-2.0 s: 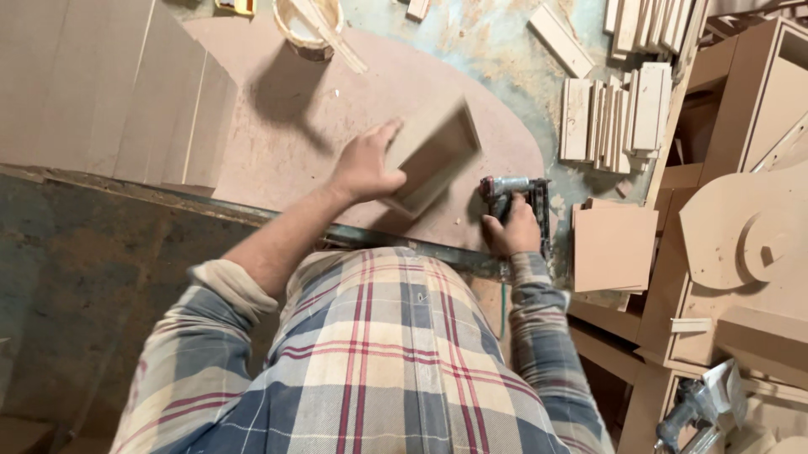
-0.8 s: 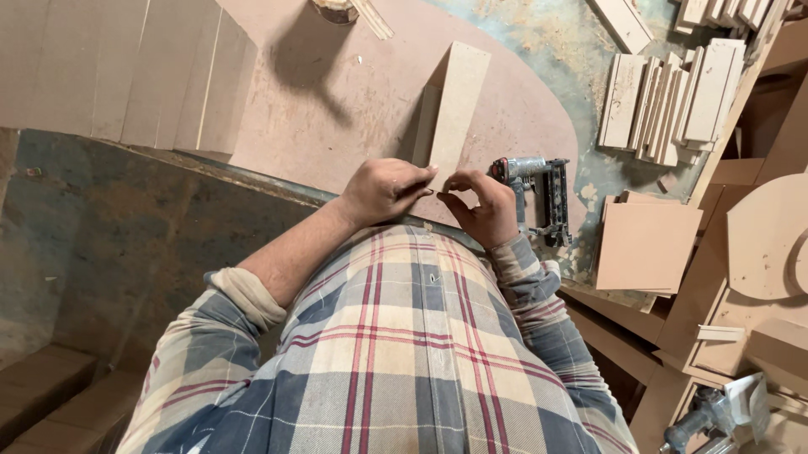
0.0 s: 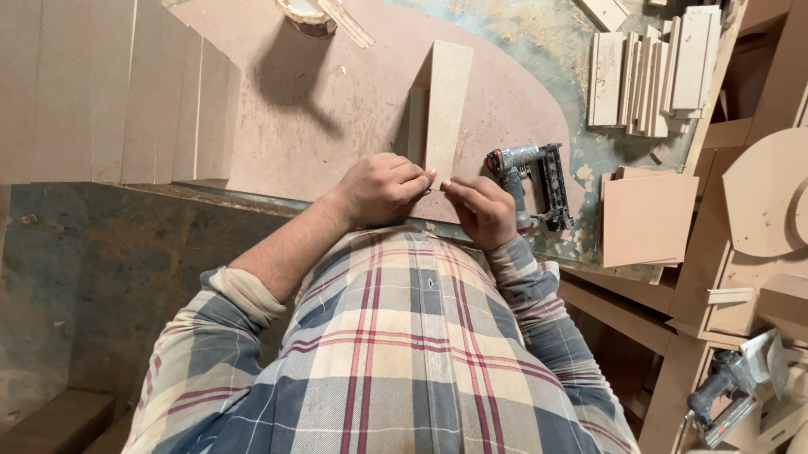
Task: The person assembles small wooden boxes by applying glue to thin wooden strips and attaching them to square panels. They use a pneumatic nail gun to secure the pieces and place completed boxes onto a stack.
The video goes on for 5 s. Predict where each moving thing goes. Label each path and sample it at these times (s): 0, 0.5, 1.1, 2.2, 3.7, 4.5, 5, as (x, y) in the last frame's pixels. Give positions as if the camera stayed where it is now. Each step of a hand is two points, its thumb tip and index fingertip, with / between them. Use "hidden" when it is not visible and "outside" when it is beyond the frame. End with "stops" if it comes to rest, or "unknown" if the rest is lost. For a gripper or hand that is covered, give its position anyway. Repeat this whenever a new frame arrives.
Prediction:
shallow wooden box: (439, 113) (432, 112) (433, 110) (429, 113) (435, 114) (436, 124) (412, 126)
pneumatic nail gun with red cap: (526, 177) (522, 177) (526, 219) (492, 211) (527, 209) (521, 174) (521, 174)
left hand: (427, 182)/(421, 184) (424, 179)/(420, 180) (428, 185)/(421, 183) (429, 189)/(429, 183) (427, 203)/(431, 180) (384, 162)/(392, 146) (412, 207)/(408, 164)
right hand: (452, 194)/(457, 182) (502, 196)/(533, 177) (543, 222)/(530, 249) (514, 210)/(505, 238) (545, 206)/(535, 228) (469, 184)/(484, 150) (429, 205)/(425, 174)

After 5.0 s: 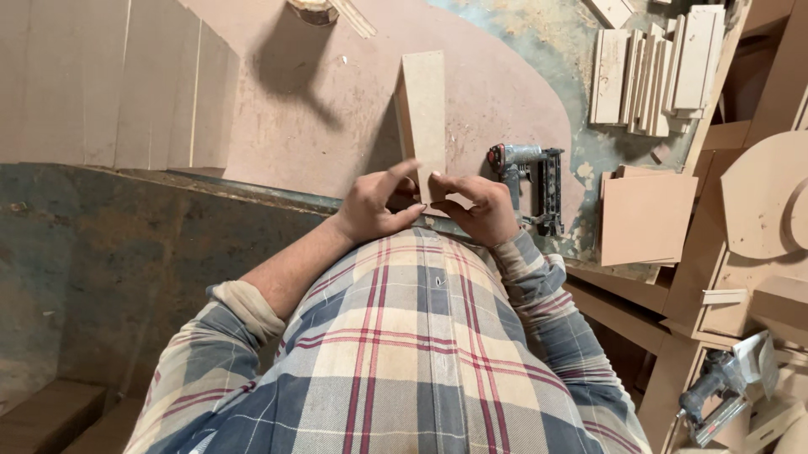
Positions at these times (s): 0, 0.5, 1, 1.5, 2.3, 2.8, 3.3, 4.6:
shallow wooden box: (423, 124) (428, 108) (430, 104) (443, 101) (441, 96) (430, 101) stops
pneumatic nail gun with red cap: (528, 179) (528, 179) (528, 179) (535, 178) (532, 199) (509, 204) (506, 203) (496, 211)
left hand: (420, 206)/(418, 162) (422, 192)/(423, 183) (428, 186)/(422, 184) (440, 182)/(434, 179) (433, 173)/(430, 172) (432, 180)/(432, 178) (436, 182)/(436, 179) (438, 182)/(445, 165)
right hand: (437, 204)/(434, 172) (438, 189)/(438, 169) (446, 188)/(442, 167) (504, 200)/(545, 176) (544, 187)/(532, 215) (537, 204)/(521, 244) (534, 200)/(519, 236) (524, 208)/(511, 240)

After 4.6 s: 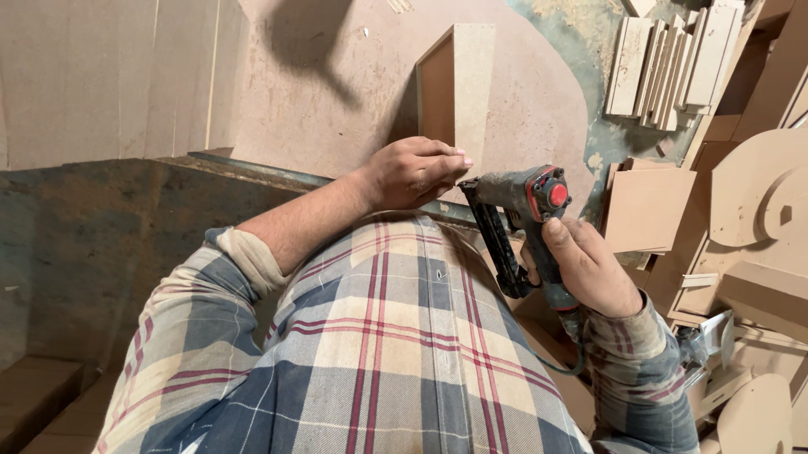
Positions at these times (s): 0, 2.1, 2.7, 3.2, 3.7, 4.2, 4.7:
pneumatic nail gun with red cap: (520, 221) hidden hidden hidden hidden (499, 154) (499, 154)

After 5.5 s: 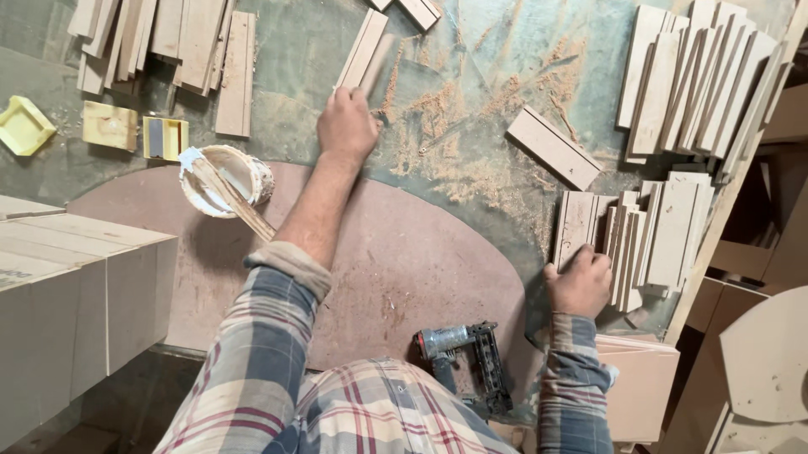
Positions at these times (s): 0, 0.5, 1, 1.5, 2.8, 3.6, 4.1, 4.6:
narrow grooved wooden strip: (374, 71) (342, 321) (285, 355) (272, 438) (236, 440) (254, 425) (222, 404) (226, 403)
wider grooved wooden strip: (574, 230) (506, 302) (435, 352) (320, 433) (254, 426) (271, 412) (226, 407) (232, 406)
left hand: (365, 116)/(358, 101) (348, 320)/(335, 283) (295, 345)/(283, 321) (300, 401)/(293, 378) (274, 400)/(271, 379) (302, 399)/(285, 392) (215, 373)/(232, 382) (217, 377)/(234, 387)
right hand: (550, 268)/(585, 251) (520, 296)/(539, 295) (443, 345)/(479, 319) (338, 405)/(343, 365) (288, 390)/(284, 361) (302, 381)/(297, 347) (324, 384)/(328, 344) (330, 379)/(337, 338)

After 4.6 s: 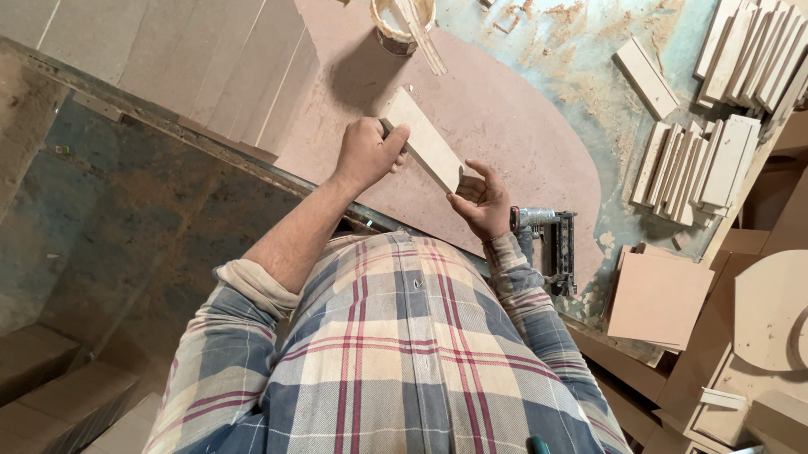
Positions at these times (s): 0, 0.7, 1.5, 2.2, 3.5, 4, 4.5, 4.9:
narrow grooved wooden strip: (422, 141) (418, 160) (392, 143) (392, 139) (412, 148) (410, 148) (410, 148) (407, 120)
wider grooved wooden strip: (427, 145) (428, 167) (399, 162) (400, 155) (423, 150) (419, 151) (418, 151) (409, 127)
wooden glue stick: (420, 34) (420, 34) outside outside (420, 175) (452, 149) (441, 157) (484, 158)
left hand: (406, 127)/(401, 153) (424, 174)/(410, 172) (396, 161)/(383, 160) (396, 158)/(384, 156) (401, 163)/(386, 162) (392, 160)/(381, 164) (390, 163)/(381, 164) (379, 115)/(388, 130)
right hand: (451, 198)/(468, 161) (454, 172)/(462, 145) (463, 24)/outside (451, 15)/(448, 23) (442, 192)/(430, 175) (460, 172)/(450, 155) (456, 176)/(448, 159) (482, 189)/(486, 168)

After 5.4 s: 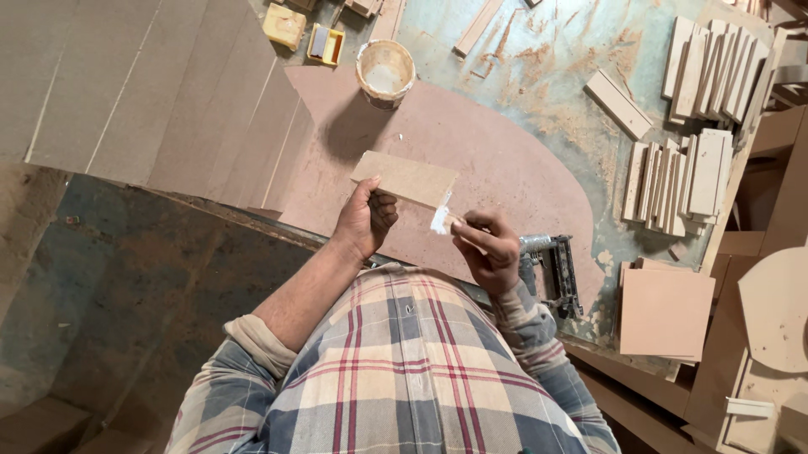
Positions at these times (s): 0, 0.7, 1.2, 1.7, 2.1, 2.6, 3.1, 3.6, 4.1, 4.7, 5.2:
narrow grooved wooden strip: (404, 179) (405, 186) (403, 183) (388, 199) (386, 164) (405, 163) (378, 151) stops
wider grooved wooden strip: (405, 184) (406, 192) (404, 191) (388, 207) (389, 176) (442, 233) (427, 223) (432, 188) (434, 205) (448, 210) (448, 217)
wooden glue stick: (460, 228) (482, 198) (482, 189) (441, 97) (450, 70) stops
thin square wooden panel: (665, 313) (665, 313) (665, 313) (665, 313) (665, 313) (665, 313) (658, 292) (685, 269) (496, 229) (466, 206) (473, 203)
left hand: (376, 178)/(382, 189) (377, 180)/(380, 192) (374, 182)/(376, 193) (365, 202)/(376, 204) (395, 190)/(385, 193) (390, 183)/(385, 170) (414, 233)/(425, 205) (414, 194)/(421, 176) (427, 227)/(425, 223) (403, 210)/(403, 205) (403, 216)/(403, 208)
right hand: (457, 237)/(457, 224) (473, 210)/(476, 194) (472, 206)/(474, 194) (439, 108)/(435, 92) (395, 217)/(400, 164) (426, 258)/(417, 262) (580, 313)/(633, 308) (681, 327)/(689, 323) (516, 253)/(512, 237) (483, 239)/(481, 224) (489, 240)/(487, 225)

